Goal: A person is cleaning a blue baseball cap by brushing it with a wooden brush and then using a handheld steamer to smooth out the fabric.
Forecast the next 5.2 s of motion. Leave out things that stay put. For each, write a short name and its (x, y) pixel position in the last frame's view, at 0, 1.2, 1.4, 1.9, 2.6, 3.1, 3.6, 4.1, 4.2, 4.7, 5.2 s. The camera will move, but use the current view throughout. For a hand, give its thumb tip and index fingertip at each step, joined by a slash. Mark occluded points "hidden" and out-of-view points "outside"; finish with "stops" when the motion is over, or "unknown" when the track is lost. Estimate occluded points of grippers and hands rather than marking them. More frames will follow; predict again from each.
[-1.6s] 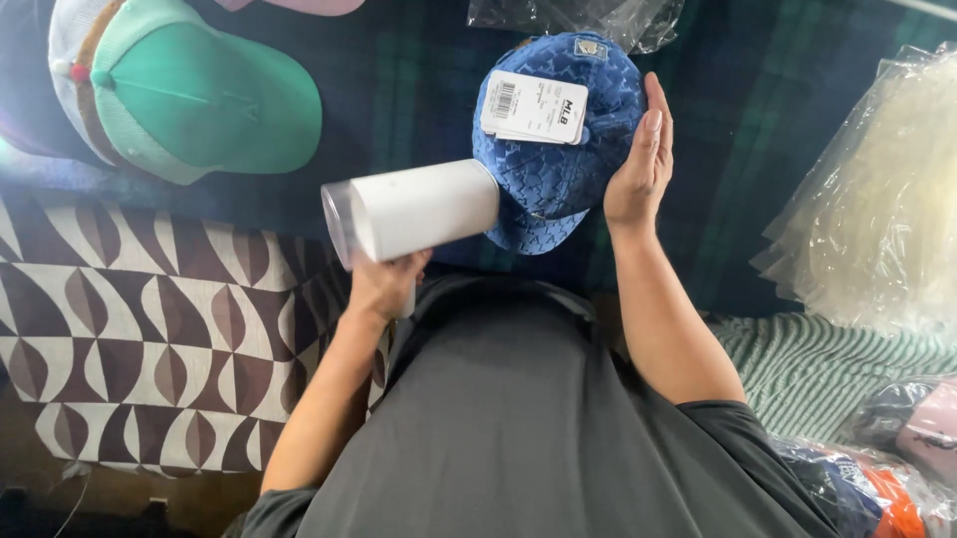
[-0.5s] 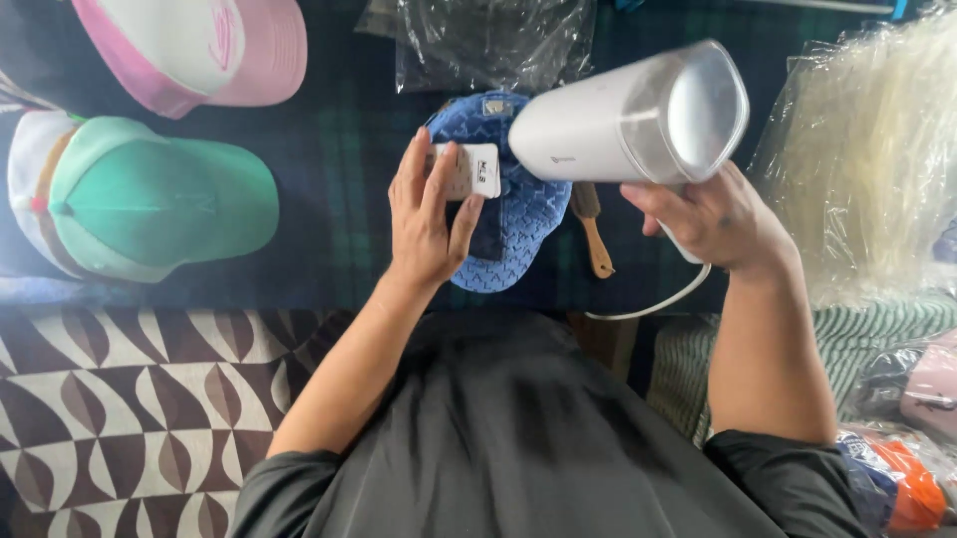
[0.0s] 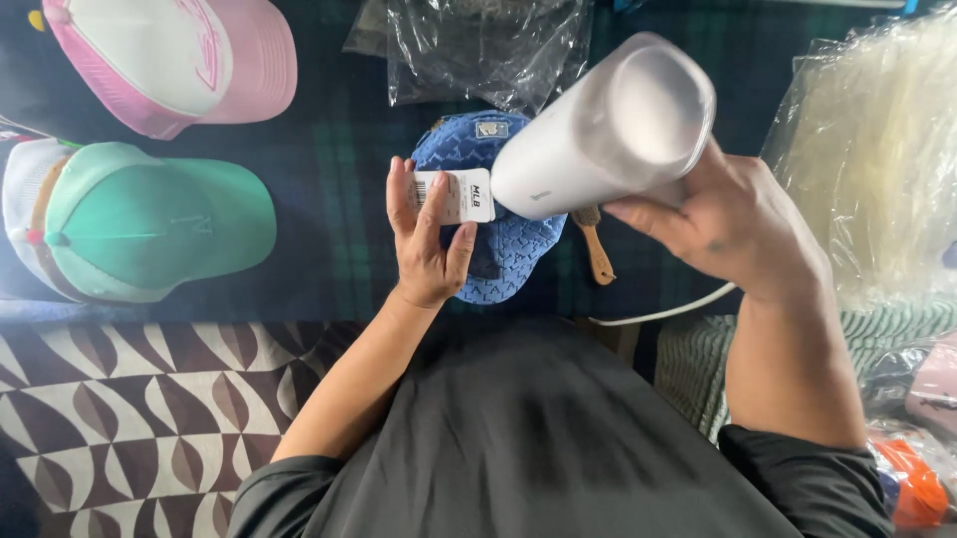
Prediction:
white handheld steamer: (601, 138) (633, 122) (647, 111) (620, 127) (655, 156) (640, 254) (654, 245) (612, 192) (624, 209) (643, 198) (616, 203)
right hand: (615, 200)/(644, 143) (655, 134)/(653, 146) (672, 136)/(663, 129) (640, 140)/(631, 152) (658, 206)/(694, 163) (626, 299)/(635, 300) (631, 281)/(661, 284) (608, 251)/(645, 231) (617, 263)/(655, 237) (649, 227)/(653, 206) (627, 228)/(620, 230)

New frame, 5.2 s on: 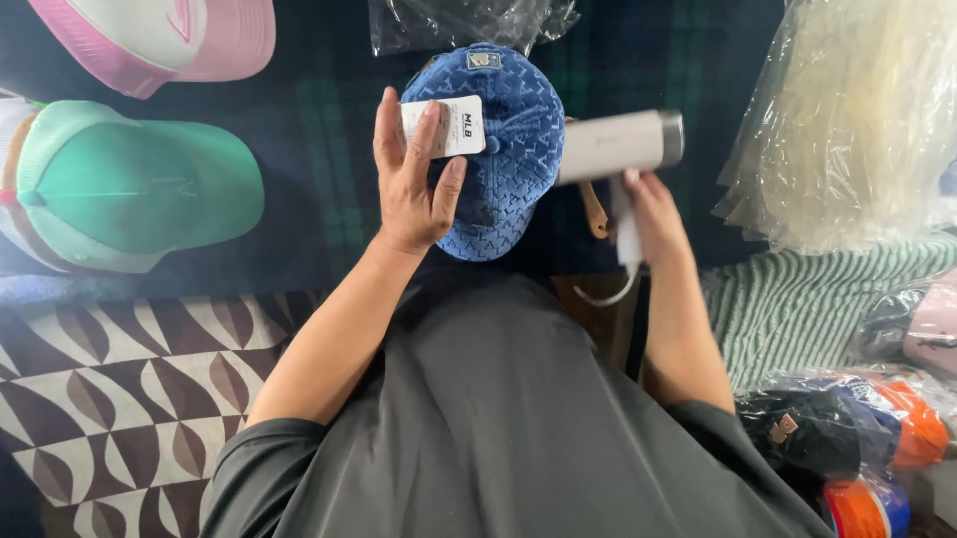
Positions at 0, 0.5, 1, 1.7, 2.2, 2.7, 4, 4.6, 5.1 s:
white handheld steamer: (616, 149) (617, 238) (584, 252) (591, 227) (668, 126) (603, 227) (398, 209) (459, 245) (422, 259)
left hand: (460, 164)/(435, 114) (461, 156)/(435, 105) (463, 158)/(436, 108) (461, 157)/(438, 105) (462, 158)/(438, 106) (460, 162)/(435, 111) (479, 305)/(456, 240) (450, 301)/(419, 268) (420, 283)/(401, 266)
right hand: (629, 173)/(622, 179) (601, 283)/(662, 264) (578, 283)/(599, 287) (576, 275)/(644, 271) (658, 163)/(660, 155) (598, 256)/(592, 258) (439, 300)/(454, 264) (545, 159)/(542, 125) (552, 164)/(547, 125)

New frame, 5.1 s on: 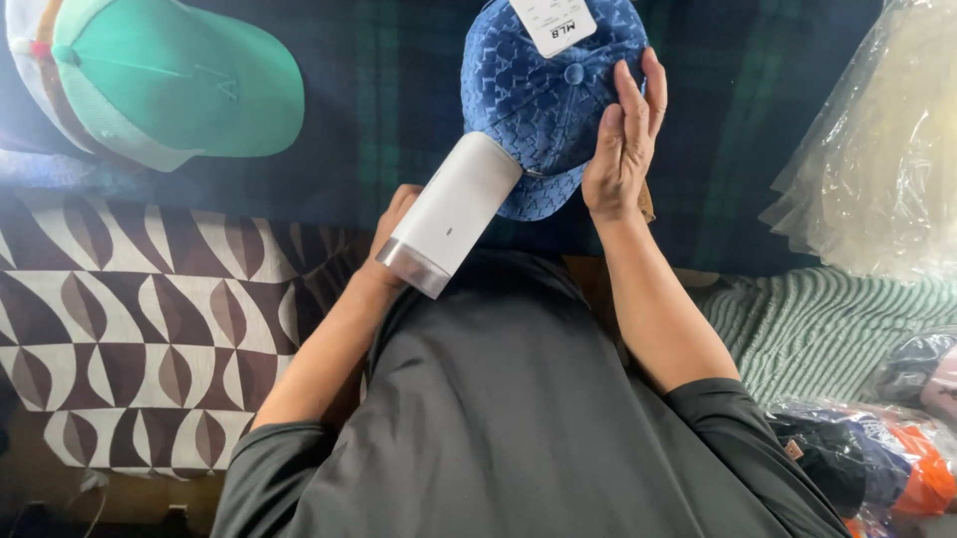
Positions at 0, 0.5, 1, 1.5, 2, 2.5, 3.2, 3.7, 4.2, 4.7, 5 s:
white handheld steamer: (450, 211) (457, 212) (454, 207) (385, 35) (390, 6) (421, 188) (713, 187) (660, 190) (620, 226) (654, 204) (659, 197)
left hand: (444, 236)/(427, 215) (493, 241)/(493, 240) (491, 243)/(486, 239) (384, 99)/(384, 93) (384, 70)/(394, 68) (418, 238)/(406, 220) (554, 198)/(577, 157) (554, 40)/outside (544, 44)/(566, 8) (543, 45)/(566, 8) (534, 43)/(553, 26)
right hand: (619, 116)/(623, 71) (619, 120)/(624, 74) (620, 119)/(625, 73) (621, 117)/(624, 74) (619, 117)/(623, 75) (620, 134)/(625, 97) (665, 242)/(644, 239) (629, 229)/(646, 212) (578, 254)/(583, 242) (636, 236)/(633, 212) (630, 226)/(632, 216)

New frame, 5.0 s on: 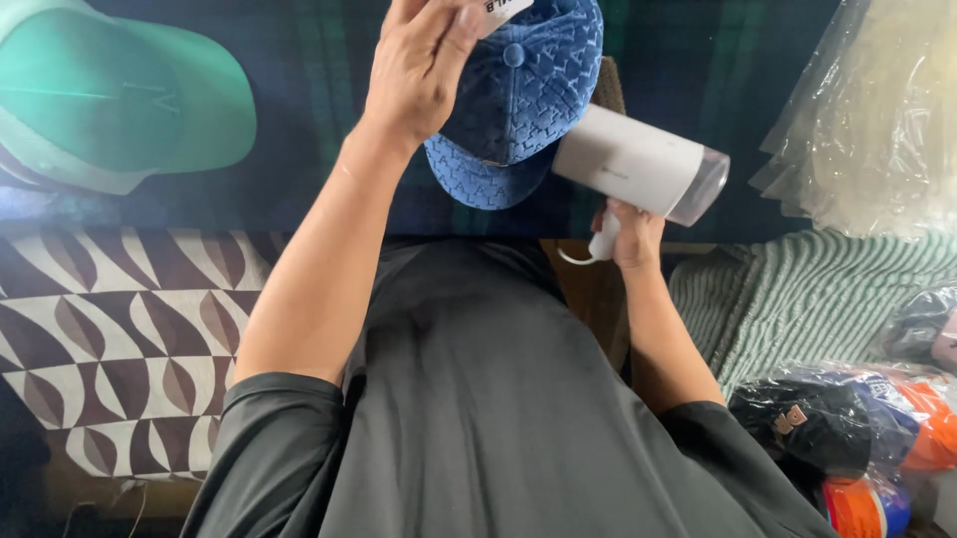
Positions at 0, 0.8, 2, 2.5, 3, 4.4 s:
white handheld steamer: (639, 166) (454, 210) (624, 180) (499, 224) (483, 222) (705, 60)
left hand: (468, 16)/outside (376, 143)/(441, 151) (430, 145)/(441, 147) (419, 137)/(439, 147) (375, 129)/(437, 152) (456, 2)/outside
right hand: (610, 200)/(613, 189) (486, 256)/(505, 223) (600, 240)/(615, 234) (535, 250)/(544, 227) (525, 250)/(529, 219) (678, 109)/(675, 85)

